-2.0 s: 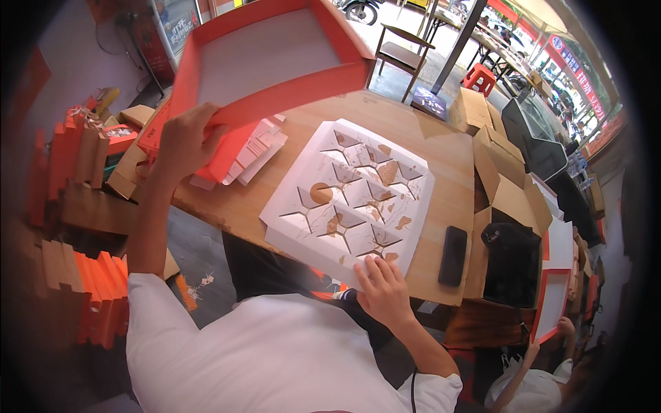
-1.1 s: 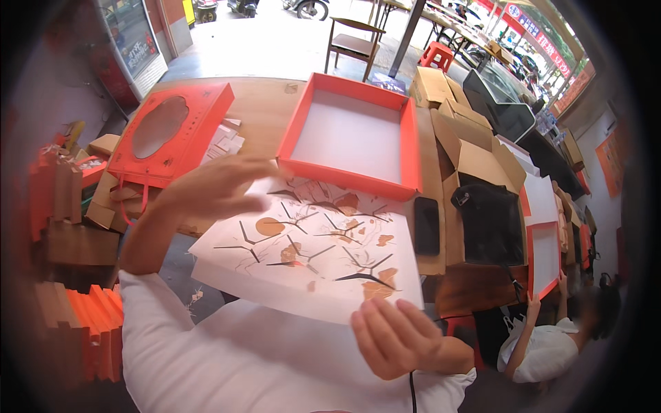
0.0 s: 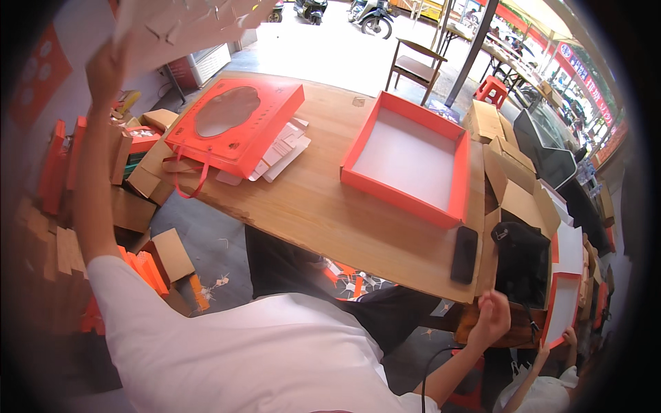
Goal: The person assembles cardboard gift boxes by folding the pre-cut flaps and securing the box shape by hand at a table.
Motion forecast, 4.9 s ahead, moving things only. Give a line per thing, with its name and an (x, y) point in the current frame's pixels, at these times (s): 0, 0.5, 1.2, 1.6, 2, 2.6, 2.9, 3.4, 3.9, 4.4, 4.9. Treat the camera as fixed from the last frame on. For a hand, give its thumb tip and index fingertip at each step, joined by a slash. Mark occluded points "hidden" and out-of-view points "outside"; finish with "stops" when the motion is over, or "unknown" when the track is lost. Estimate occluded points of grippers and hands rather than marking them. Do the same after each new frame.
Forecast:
red cardboard box tray with white interior: (407, 158) (407, 158) (407, 158) (389, 168) (383, 170) (386, 171) (388, 174) (390, 172) (381, 166) (383, 167) (383, 171)
white die-cut patterned insert: (186, 26) (233, 110) stops
left hand: (129, 41)/(126, 43) (189, 156)/(196, 140) (362, 185)/(371, 169) (333, 189)/(325, 189) (336, 148)/(337, 127) (333, 153)/(336, 136) (333, 153)/(336, 136) (332, 152)/(336, 135) (323, 142)/(327, 127) stops
right hand: (490, 299)/(488, 293) (469, 349)/(458, 361) (388, 229)/(398, 216) (433, 207)/(452, 195) (421, 199)/(449, 171) (432, 207)/(453, 173) (429, 208)/(446, 176) (431, 206)/(448, 189) (408, 223)/(420, 215) (372, 221)/(371, 212) (378, 222)/(373, 215)

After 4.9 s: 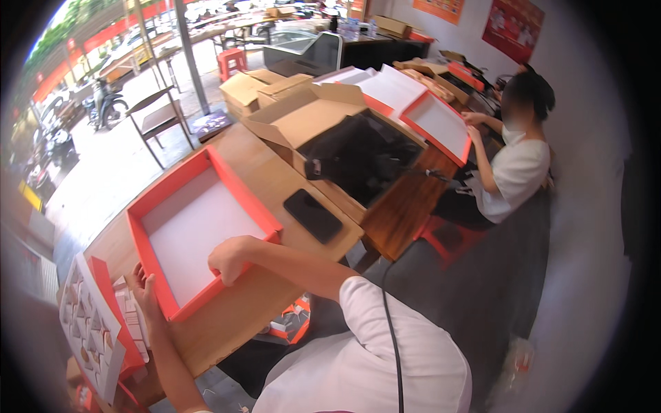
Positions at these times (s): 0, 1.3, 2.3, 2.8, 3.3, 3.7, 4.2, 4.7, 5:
red cardboard box tray with white interior: (202, 233) (191, 240) (213, 271) (234, 297) (234, 304) (232, 300) (234, 297) (234, 298) (230, 302)
left hand: (149, 275)/(140, 261) (155, 272)/(135, 247) (159, 242)/(149, 218) (185, 250)/(186, 219) (183, 251)/(189, 221) (181, 250)/(194, 225) (184, 247)/(200, 224) (169, 266)/(171, 235) (136, 306)/(125, 284)
right hand: (235, 281)/(228, 278) (218, 218)/(218, 199) (233, 208)/(228, 189) (246, 241)/(233, 214) (212, 224)/(209, 214) (210, 222)/(209, 212) (211, 223)/(207, 209) (204, 222)/(202, 215) (213, 224)/(209, 215)

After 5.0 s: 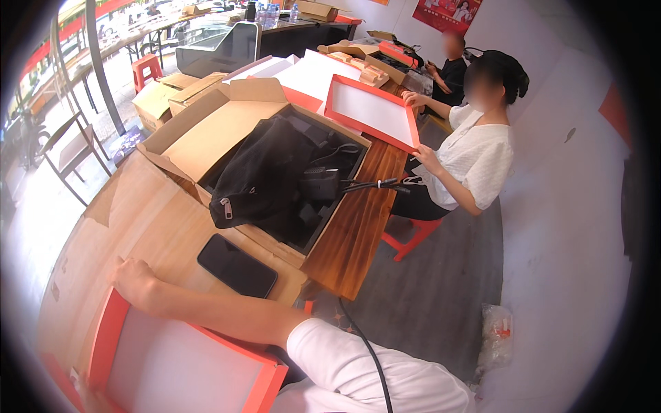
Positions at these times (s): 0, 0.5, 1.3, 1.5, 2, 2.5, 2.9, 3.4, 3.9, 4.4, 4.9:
left hand: (99, 390)/(80, 369) (90, 383)/(83, 371) (112, 381)/(89, 355) (112, 370)/(108, 343) (118, 358)/(101, 331) (119, 356)/(115, 334) (118, 349)/(117, 331) (102, 382)/(81, 361) (98, 376)/(80, 354) (99, 388)/(78, 375) (100, 381)/(84, 373)
right hand: (135, 287)/(127, 277) (146, 284)/(133, 270) (147, 291)/(134, 270) (146, 293)/(134, 270) (156, 293)/(139, 264) (147, 294)/(131, 267) (141, 286)/(129, 271) (143, 290)/(131, 269) (139, 283)/(130, 269) stops

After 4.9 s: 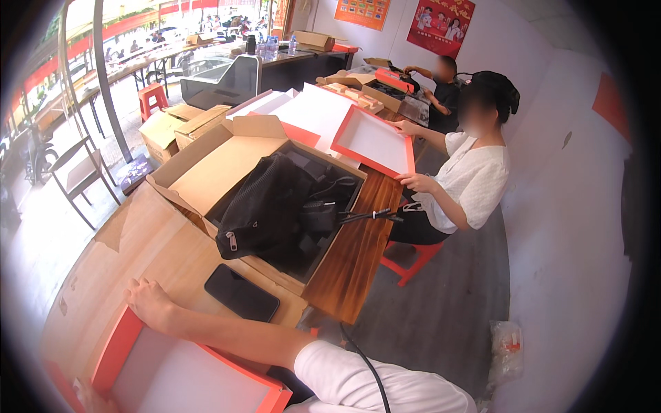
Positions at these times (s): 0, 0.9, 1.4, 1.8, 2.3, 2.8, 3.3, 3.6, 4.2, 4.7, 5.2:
red cardboard box tray with white interior: (184, 379) (190, 379) (189, 384) (188, 392) (189, 399) (186, 397) stops
left hand: (104, 394)/(89, 384) (113, 372)/(102, 344) (131, 362)/(133, 348) (132, 362)/(136, 342) (128, 356)/(126, 333) (135, 349)/(123, 321) (134, 348)/(121, 319) (135, 348)/(121, 320) (136, 346)/(121, 318) (149, 342)/(157, 329) (151, 346)/(148, 337)
right hand: (145, 304)/(139, 293) (149, 307)/(135, 288) (147, 313)/(136, 295) (146, 319)/(149, 300) (137, 314)/(142, 295) (157, 314)/(141, 290) (162, 302)/(140, 287) (160, 297)/(141, 286) (158, 303)/(138, 290) (161, 308)/(138, 290) (154, 312)/(132, 298)

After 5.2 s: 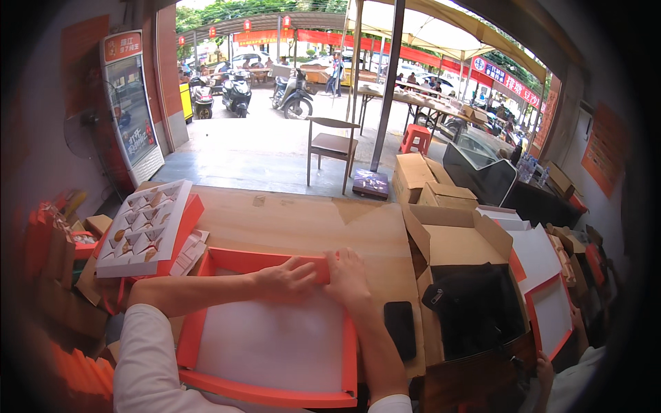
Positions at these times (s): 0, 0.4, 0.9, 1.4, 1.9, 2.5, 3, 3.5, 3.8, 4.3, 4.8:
red cardboard box tray with white interior: (272, 330) (271, 331) (269, 332) (270, 324) (271, 317) (276, 321) (276, 331) (275, 328) (273, 331) (270, 325) (279, 329)
left hand: (301, 290)/(309, 284) (273, 277)/(290, 265) (255, 270)/(277, 262) (230, 259)/(250, 243) (203, 246)/(213, 231) (207, 230)/(213, 223) (259, 230)/(246, 238) (264, 230)/(249, 241) (272, 235)/(262, 236) (281, 238)/(270, 237) (299, 248)/(291, 228)
right hand: (329, 279)/(328, 256) (327, 280)/(322, 262) (326, 281)/(323, 261) (309, 276)/(309, 259) (314, 271)/(322, 251) (325, 267)/(333, 261) (327, 269)/(331, 269) (330, 271)/(336, 271) (327, 272)/(333, 271) (331, 268)/(339, 268) (338, 270)/(341, 268)

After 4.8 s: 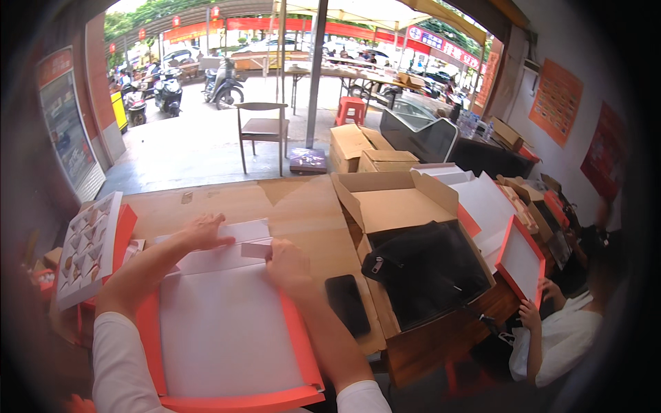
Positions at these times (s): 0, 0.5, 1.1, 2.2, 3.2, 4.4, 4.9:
red cardboard box tray with white interior: (229, 325) (229, 328) (226, 314) (217, 283) (216, 274) (221, 249) (218, 248)
left hand: (230, 239)/(220, 220) (162, 293)/(151, 263) (172, 288)/(161, 257) (176, 262)/(170, 229) (172, 286)/(175, 265) (179, 274)/(182, 261) (247, 300)/(241, 303)
right hand: (272, 254)/(275, 251) (292, 247)/(291, 241) (290, 313)/(294, 277) (241, 352)/(235, 339) (213, 348)/(249, 333) (238, 319)/(261, 299) (259, 318)/(258, 294)

